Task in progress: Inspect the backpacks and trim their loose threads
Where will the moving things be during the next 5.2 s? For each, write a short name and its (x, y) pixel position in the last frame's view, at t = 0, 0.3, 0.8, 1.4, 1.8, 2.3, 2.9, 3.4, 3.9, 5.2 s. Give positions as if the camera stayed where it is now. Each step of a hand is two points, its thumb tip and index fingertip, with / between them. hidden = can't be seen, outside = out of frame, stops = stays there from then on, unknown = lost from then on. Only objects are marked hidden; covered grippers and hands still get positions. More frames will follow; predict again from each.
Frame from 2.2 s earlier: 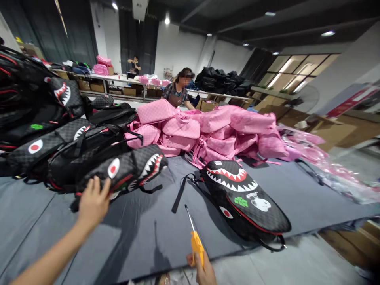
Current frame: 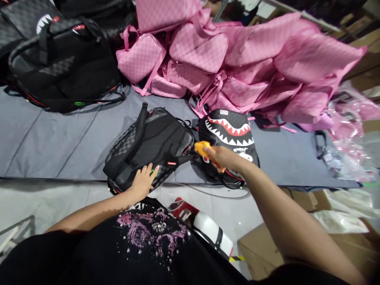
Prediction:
yellow air blow gun: (202, 149) (216, 140) (199, 173) (160, 209) (157, 199) (162, 202) (146, 215) (142, 213) (147, 209) hidden
black shark-mouth backpack: (151, 149) (153, 149) (153, 149) (155, 148) (158, 146) (157, 145) (159, 145) (154, 152) (161, 138) (166, 167)
left hand: (154, 187)/(160, 169) (143, 161)/(146, 167) (159, 174)/(158, 160) (123, 148)/(131, 154) (127, 147)/(140, 154) (126, 146)/(141, 156) (135, 150)/(142, 161) (142, 182)/(154, 174) (148, 168)/(154, 166) (162, 172)/(169, 175)
right hand: (202, 145)/(207, 157) (207, 145)/(213, 162) (204, 167)/(208, 176) (158, 214)/(161, 218) (153, 204)/(156, 205) (160, 206)/(160, 208) (143, 220)/(143, 220) (144, 213)/(141, 212) (144, 213)/(146, 205) unknown

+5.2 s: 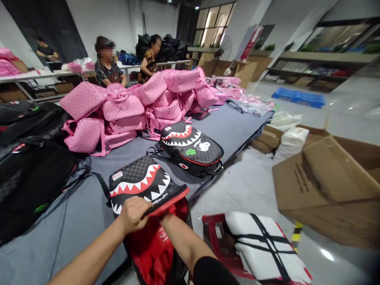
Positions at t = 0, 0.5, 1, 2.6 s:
yellow air blow gun: hidden (167, 200) (170, 251) (186, 216)
black shark-mouth backpack: (148, 206) (137, 202) (132, 201) (131, 196)
left hand: (148, 213)/(155, 211) (139, 194)/(141, 195) (132, 190)/(135, 189) (136, 190)/(137, 191)

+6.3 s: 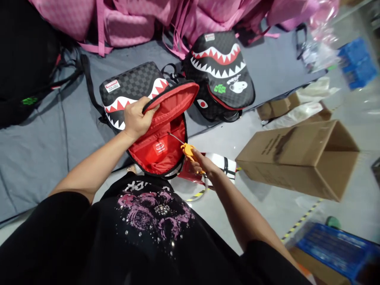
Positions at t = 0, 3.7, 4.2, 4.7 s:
yellow air blow gun: (188, 150) (228, 90) (187, 129) (192, 119)
black shark-mouth backpack: (147, 117) (256, 50) stops
black shark-mouth backpack: (28, 71) hidden (144, 124) (136, 119)
right hand: (190, 145)/(188, 159) (218, 88)/(218, 94) (181, 132)/(183, 132) (183, 121)/(181, 122)

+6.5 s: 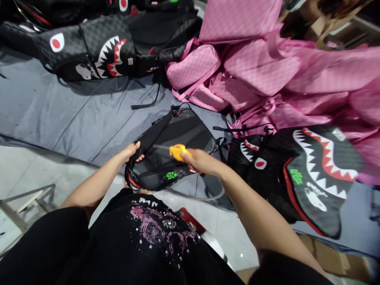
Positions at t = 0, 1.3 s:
yellow air blow gun: (179, 152) (242, 176)
black shark-mouth backpack: (171, 150) (180, 148)
left hand: (140, 143)/(145, 150) (180, 177)/(182, 165)
right hand: (185, 148)/(186, 154) (245, 178)/(243, 184)

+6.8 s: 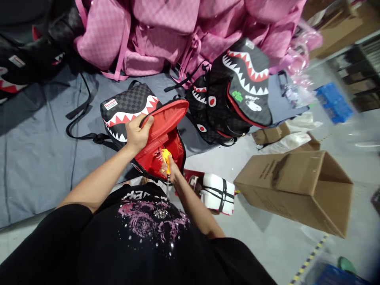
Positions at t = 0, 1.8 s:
yellow air blow gun: (166, 158) (194, 157)
right hand: (169, 152)/(163, 162) (192, 158)/(198, 158)

